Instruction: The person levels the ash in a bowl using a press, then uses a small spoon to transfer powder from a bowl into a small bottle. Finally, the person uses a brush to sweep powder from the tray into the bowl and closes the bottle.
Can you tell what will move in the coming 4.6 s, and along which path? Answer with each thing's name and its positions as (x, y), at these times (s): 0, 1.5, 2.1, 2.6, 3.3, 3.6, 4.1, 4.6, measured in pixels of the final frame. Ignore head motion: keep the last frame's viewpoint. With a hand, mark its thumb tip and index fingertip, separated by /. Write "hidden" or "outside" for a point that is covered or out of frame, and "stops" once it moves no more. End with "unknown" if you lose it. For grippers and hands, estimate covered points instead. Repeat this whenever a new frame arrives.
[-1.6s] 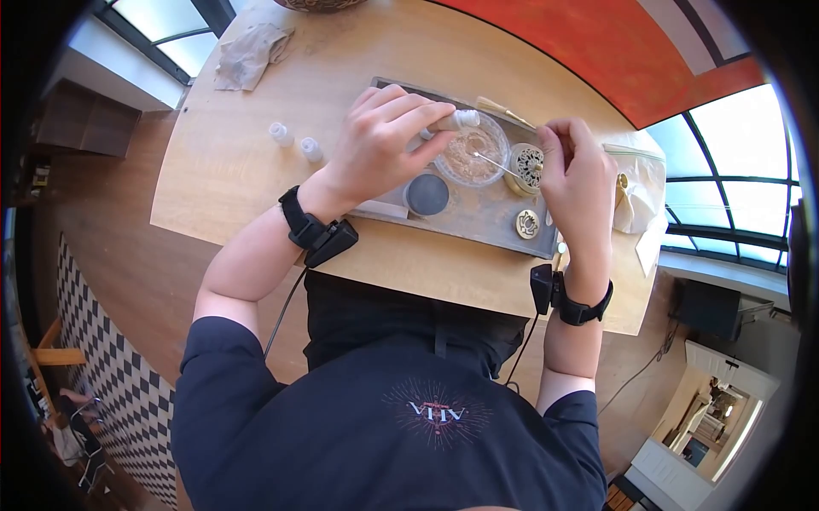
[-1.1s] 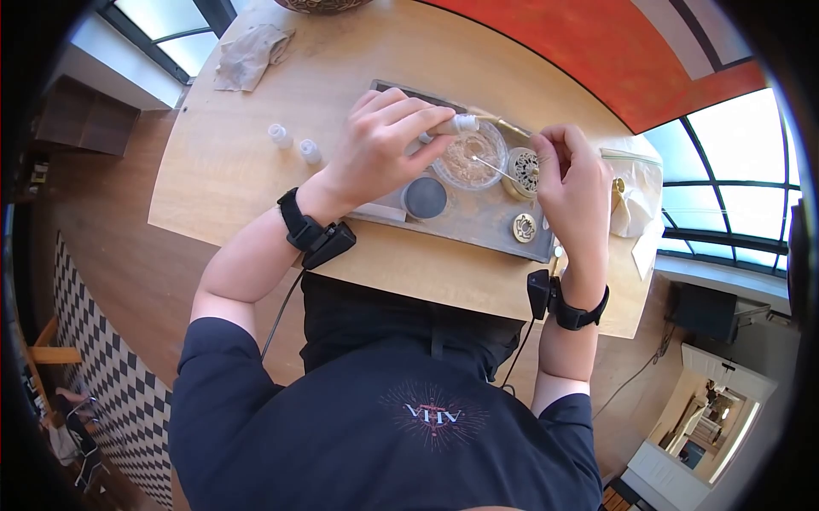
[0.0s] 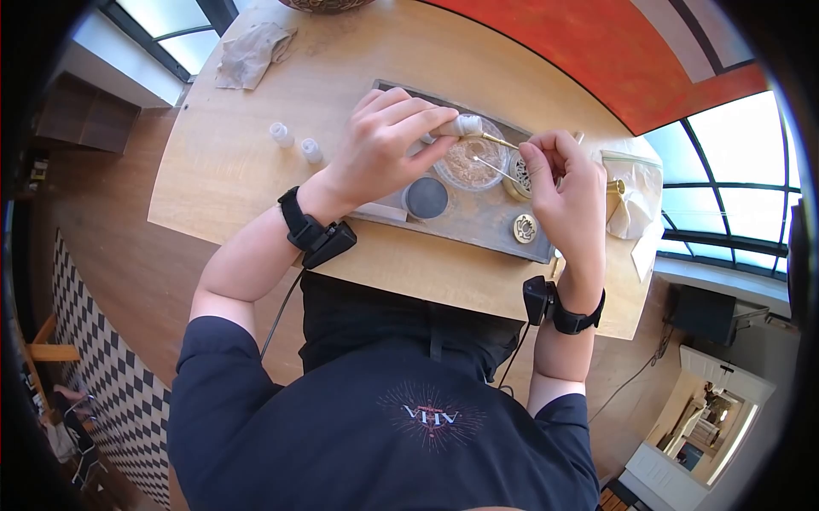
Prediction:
small frosted bottle: (458, 126) (459, 128) (461, 130) (462, 131) (458, 125) (452, 108) (465, 124) (460, 109)
brass-handled brush: (504, 142) (505, 129) (506, 129) (508, 125) (461, 164) (443, 170) (467, 136) (559, 198)
left hand: (447, 137)/(453, 116) (444, 140)/(457, 119) (450, 141)/(456, 120) (443, 141)/(457, 118) (443, 137)/(453, 113) (444, 132)/(449, 100) (449, 139)/(452, 118) (451, 133)/(455, 99)
right hand: (527, 149)/(530, 154) (542, 136)/(547, 139) (543, 137)/(547, 141) (545, 136)/(549, 140) (489, 177)/(495, 176) (481, 176)/(489, 176) (501, 145)/(512, 146) (578, 222)/(578, 223)

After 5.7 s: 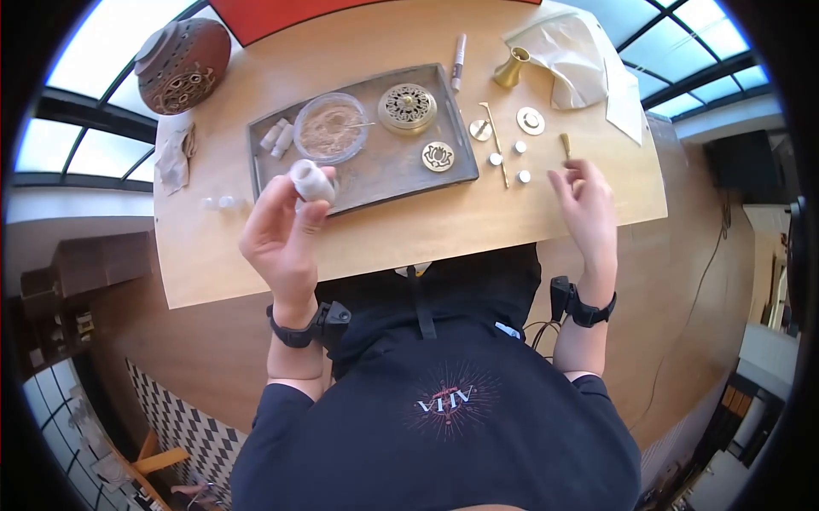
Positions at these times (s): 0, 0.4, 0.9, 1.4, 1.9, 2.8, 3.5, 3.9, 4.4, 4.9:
small frosted bottle: (311, 183) (389, 187) (398, 217) (398, 221) (392, 225) (224, 168) stops
small frosted bottle: (232, 203) (232, 203) (232, 203) (232, 203) (232, 203) (232, 203) (224, 208) (276, 194) (234, 152) (288, 119)
small silver bottle cap: (523, 176) (509, 160) (415, 206) (416, 211) (407, 217) (219, 159) stops
left hand: (335, 199)/(315, 166) (390, 203)/(379, 168) (389, 223)/(398, 208) (389, 229)/(397, 216) (366, 239)/(376, 224) (239, 234)/(224, 222) (236, 214)/(231, 211) (278, 217)/(271, 193) (242, 169)/(237, 150) (285, 138)/(285, 123)
right hand: (549, 175)/(564, 169) (503, 170)/(505, 157) (421, 213)/(400, 194) (405, 208)/(418, 202) (377, 211)/(402, 211) (215, 172)/(217, 152) (494, 157)/(487, 145) (303, 265)/(275, 170) (383, 121)/(393, 88) (362, 120)/(375, 122)

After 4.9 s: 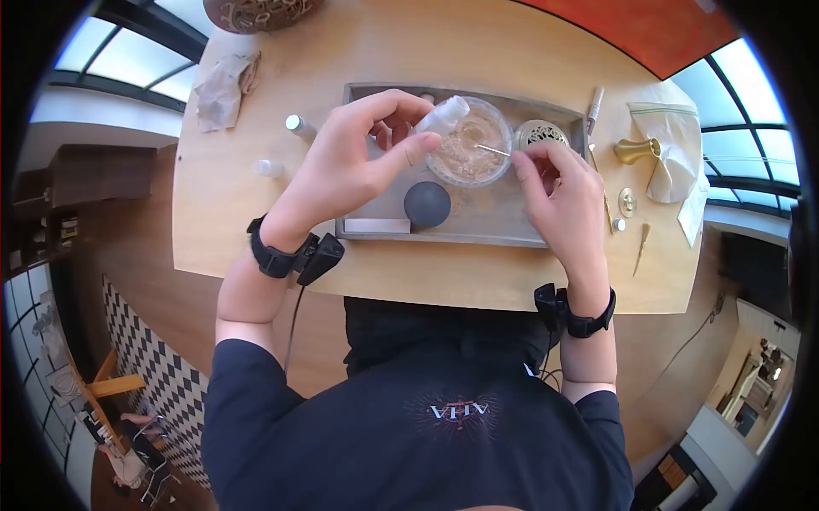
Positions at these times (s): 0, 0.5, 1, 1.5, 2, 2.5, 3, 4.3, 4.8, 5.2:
small frosted bottle: (442, 119) (425, 116) (420, 109) (419, 106) (423, 111) (425, 112) (430, 119) (443, 131) (441, 127) (450, 140)
small long-handled metal spoon: (495, 151) (499, 149) (498, 160) (502, 139) (490, 172) (503, 159) (496, 163) (517, 130) (504, 147) (518, 140)
left hand: (431, 143)/(430, 118) (419, 138)/(414, 116) (416, 132)/(412, 106) (415, 131)/(410, 105) (418, 137)/(415, 108) (421, 136)/(416, 110) (425, 141)/(421, 116) (429, 150)/(433, 118) (427, 148)/(431, 116) (435, 157)/(442, 124)
right hand: (518, 157)/(528, 165) (513, 147)/(527, 156) (515, 154)/(523, 167) (525, 136)/(530, 137) (510, 160)/(517, 158) (519, 147)/(526, 150) (511, 148)/(518, 155) (539, 136)/(546, 143) (526, 139)/(533, 153) (543, 129)/(545, 146)

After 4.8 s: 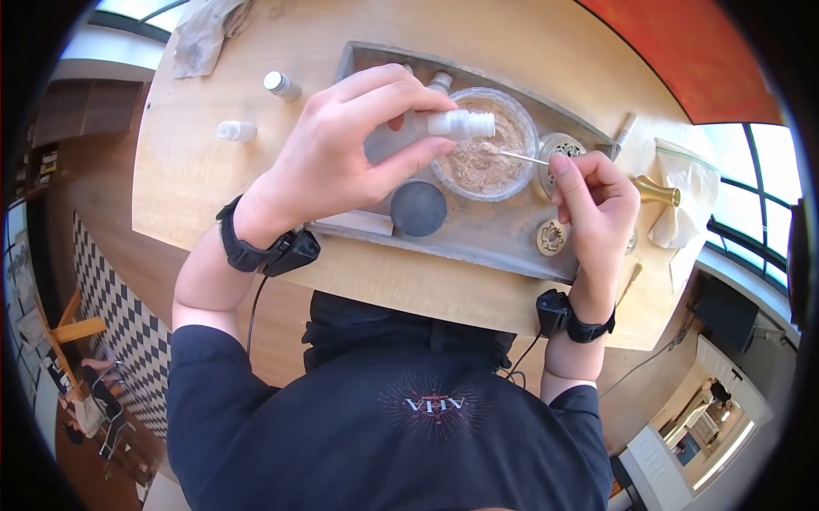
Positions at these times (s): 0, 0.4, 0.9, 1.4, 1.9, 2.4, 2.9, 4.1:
small frosted bottle: (458, 124) (465, 143) (466, 126) (470, 129) (469, 142) (470, 151) (466, 131) (472, 154)
small long-handled metal spoon: (522, 157) (542, 156) (556, 151) (518, 173) (547, 166) (524, 173) (525, 170) (537, 177)
left hand: (434, 145)/(450, 108) (440, 159)/(461, 121) (438, 146)/(458, 111) (439, 144)/(461, 111) (436, 153)/(464, 122) (438, 159)/(470, 128) (445, 149)/(460, 116) (445, 165)/(471, 134)
right hand: (553, 160)/(556, 177) (579, 158)/(573, 176) (580, 172)/(585, 180) (545, 176)/(549, 192) (584, 174)/(576, 188) (551, 183)/(553, 188) (549, 177)/(553, 188) (565, 190)/(571, 192)

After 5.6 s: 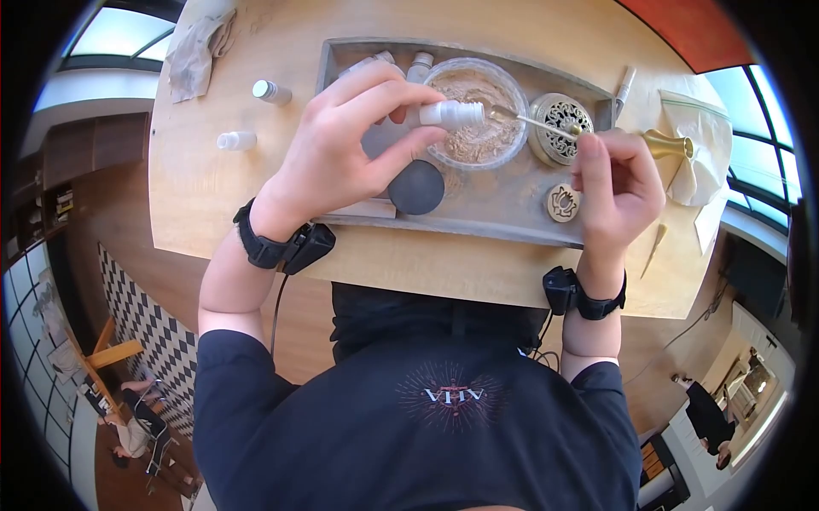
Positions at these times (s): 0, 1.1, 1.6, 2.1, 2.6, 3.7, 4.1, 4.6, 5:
small long-handled metal spoon: (541, 125) (510, 128) (506, 126) (531, 116) (512, 130) (543, 116) (546, 127) (515, 124) (544, 120)
right hand: (568, 138)/(575, 142) (538, 133)/(540, 136) (531, 129)/(541, 142) (564, 117)/(562, 137) (545, 135)/(547, 140) (578, 120)/(572, 137) (570, 135)/(574, 145) (544, 122)/(546, 138) (579, 121)/(574, 138)

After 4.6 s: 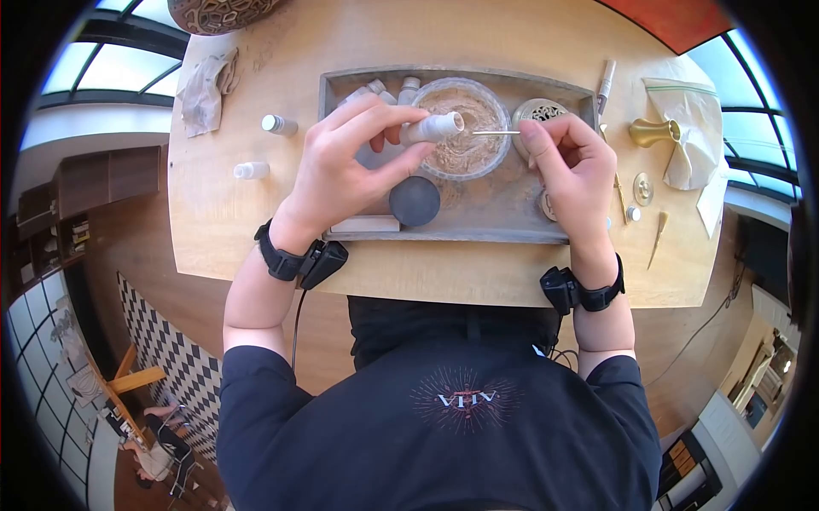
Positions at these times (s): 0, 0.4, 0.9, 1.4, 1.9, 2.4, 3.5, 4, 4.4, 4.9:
small frosted bottle: (435, 128) (437, 131) (441, 135) (431, 127) (407, 120) (412, 120) (408, 114) (431, 126) (434, 131) hidden
small long-handled metal spoon: (496, 133) (521, 125) (496, 144) (521, 121) (517, 120) (513, 123) (478, 147) (523, 121) (516, 126) (490, 135)
left hand: (421, 147)/(424, 120) (421, 149)/(427, 121) (426, 152)/(433, 123) (421, 146)/(417, 120) (413, 137)/(401, 108) (413, 137)/(402, 108) (409, 129)/(402, 104) (417, 142)/(424, 109) (415, 144)/(429, 108) unknown
right hand: (522, 127)/(527, 141) (552, 121)/(551, 138) (518, 151)/(526, 147) (558, 132)/(560, 137) (555, 129)/(559, 135) (546, 128)/(550, 136) (500, 143)/(508, 151) (556, 115)/(551, 134) (552, 121)/(547, 135) (513, 143)/(519, 142)

